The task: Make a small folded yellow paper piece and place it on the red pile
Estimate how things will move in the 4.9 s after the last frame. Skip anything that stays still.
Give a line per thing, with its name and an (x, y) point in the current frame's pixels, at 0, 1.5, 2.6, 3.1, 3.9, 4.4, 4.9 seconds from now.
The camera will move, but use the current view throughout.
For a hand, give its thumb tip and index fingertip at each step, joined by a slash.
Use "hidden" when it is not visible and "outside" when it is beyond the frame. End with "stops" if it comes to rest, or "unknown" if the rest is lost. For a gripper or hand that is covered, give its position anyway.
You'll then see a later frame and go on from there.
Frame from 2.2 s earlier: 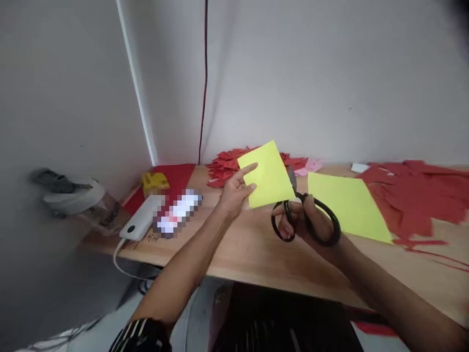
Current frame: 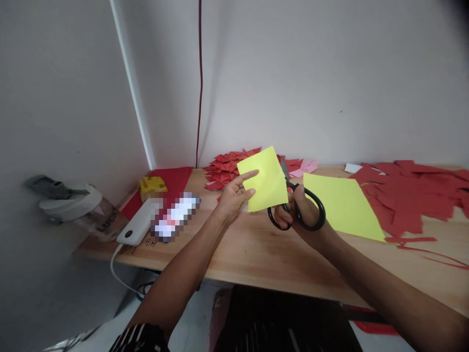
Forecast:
black scissors: (292, 193) (288, 184) (284, 180) (290, 181) (302, 224) (286, 236) (289, 237)
small yellow paper sheets: (263, 179) (263, 178) (262, 177) (263, 181) (253, 181) (260, 190) (264, 187)
left hand: (259, 192)/(257, 171) (259, 192)/(258, 173) (259, 194)/(259, 175) (259, 195)/(259, 176) (247, 183)/(246, 169) (257, 191)/(258, 176) (260, 191)/(261, 179)
right hand: (300, 182)/(291, 220) (300, 173)/(290, 210) (295, 168)/(278, 205) (302, 169)/(291, 203) (295, 226)/(311, 236) (290, 224)/(295, 230) (273, 193)/(279, 200)

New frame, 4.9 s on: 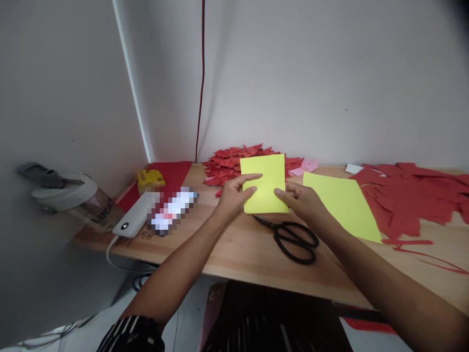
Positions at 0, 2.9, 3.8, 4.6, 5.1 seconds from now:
small yellow paper sheets: (264, 183) (376, 209) stops
large yellow paper sheet: (341, 204) (327, 201) (287, 224) (273, 195) (273, 197)
left hand: (259, 188)/(261, 176) (259, 199)/(267, 195) (264, 186)/(277, 194) (258, 186)/(260, 184) (254, 187)/(257, 183)
right hand: (273, 190)/(278, 198) (325, 183)/(330, 180) (284, 186)/(296, 188) (284, 193)/(284, 201) unknown

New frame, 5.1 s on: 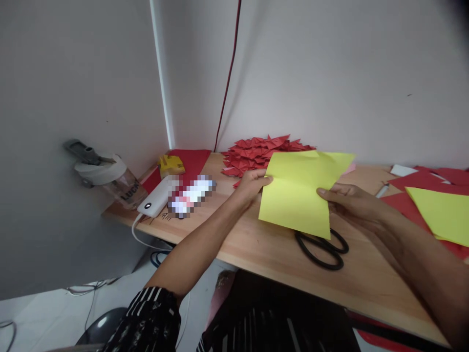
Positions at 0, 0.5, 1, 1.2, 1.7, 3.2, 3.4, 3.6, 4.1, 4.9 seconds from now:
large yellow paper sheet: (300, 192) (300, 201) (304, 201) (301, 201) (303, 201) (304, 201) (304, 201) (305, 202) (304, 199) (300, 203)
left hand: (278, 180)/(281, 176) (279, 180)/(282, 176) (283, 181)/(285, 177) (281, 181)/(285, 177) (279, 183)/(283, 176) (280, 183)/(284, 181) (279, 183)/(283, 182) (275, 184)/(283, 182) (279, 182)/(276, 175) (287, 177)/(290, 173)

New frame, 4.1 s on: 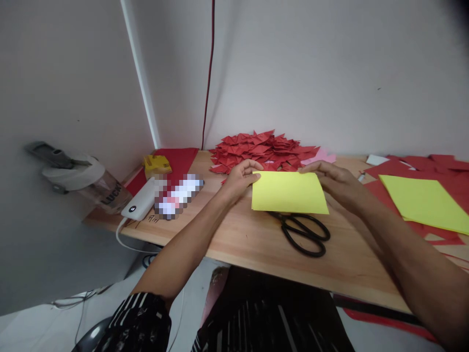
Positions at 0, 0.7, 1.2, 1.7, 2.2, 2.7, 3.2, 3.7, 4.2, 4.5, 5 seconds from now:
large yellow paper sheet: (289, 193) (285, 196) (290, 188) (289, 187) (288, 184) (273, 174) (271, 174) (273, 171) (277, 163) stops
left hand: (264, 177)/(261, 170) (271, 171)/(275, 168) (273, 181)/(275, 172) (274, 181)/(272, 175) (282, 188)/(276, 173) (268, 180)/(263, 167) (266, 178)/(260, 165) (270, 183)/(265, 170) (272, 185)/(267, 167) (271, 183)/(269, 167) (269, 180)/(262, 168)
right hand: (308, 174)/(301, 173) (292, 179)/(299, 190) (300, 173)/(303, 183) (298, 175)/(295, 188) (298, 173)/(297, 184) (295, 176)/(297, 193) (292, 178)/(297, 191) (296, 175)/(297, 188) (301, 170)/(302, 185) (302, 170)/(302, 185) (299, 173)/(297, 186)

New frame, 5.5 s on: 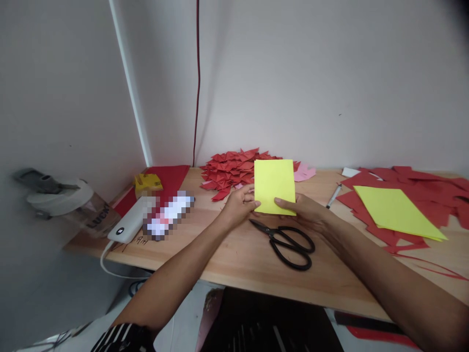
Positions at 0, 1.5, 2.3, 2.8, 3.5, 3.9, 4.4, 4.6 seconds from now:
large yellow paper sheet: (275, 187) (271, 198) (273, 205) stops
left hand: (265, 204)/(264, 187) (255, 193)/(251, 175) (258, 195)/(257, 185) (259, 195)/(258, 184) (261, 195)/(259, 186) (263, 195)/(261, 194) (261, 194)/(258, 196) (260, 194)/(258, 196)
right hand: (274, 200)/(267, 199) (277, 190)/(273, 191) (288, 182)/(287, 181) (286, 182)/(287, 188) (286, 182)/(288, 190) (287, 182)/(289, 190) (284, 184)/(287, 188) (283, 184)/(288, 189)

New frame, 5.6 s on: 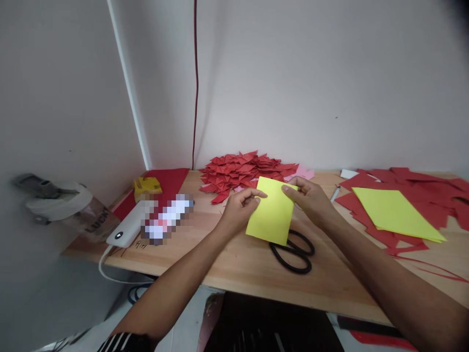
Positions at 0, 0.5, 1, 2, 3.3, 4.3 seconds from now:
black scissors: (287, 249) (287, 249) (287, 249) (287, 249) hidden (282, 226)
large yellow paper sheet: (272, 210) (271, 210) (270, 213) (261, 198) (239, 178) (234, 175)
left hand: (260, 200)/(265, 198) (264, 202)/(253, 176) (263, 206)/(269, 199) (252, 195)/(255, 185) (229, 179)/(227, 171) (226, 178)/(222, 169)
right hand: (282, 187)/(288, 192) (282, 187)/(285, 189) (285, 183)/(282, 173) (269, 206)/(267, 213) unknown

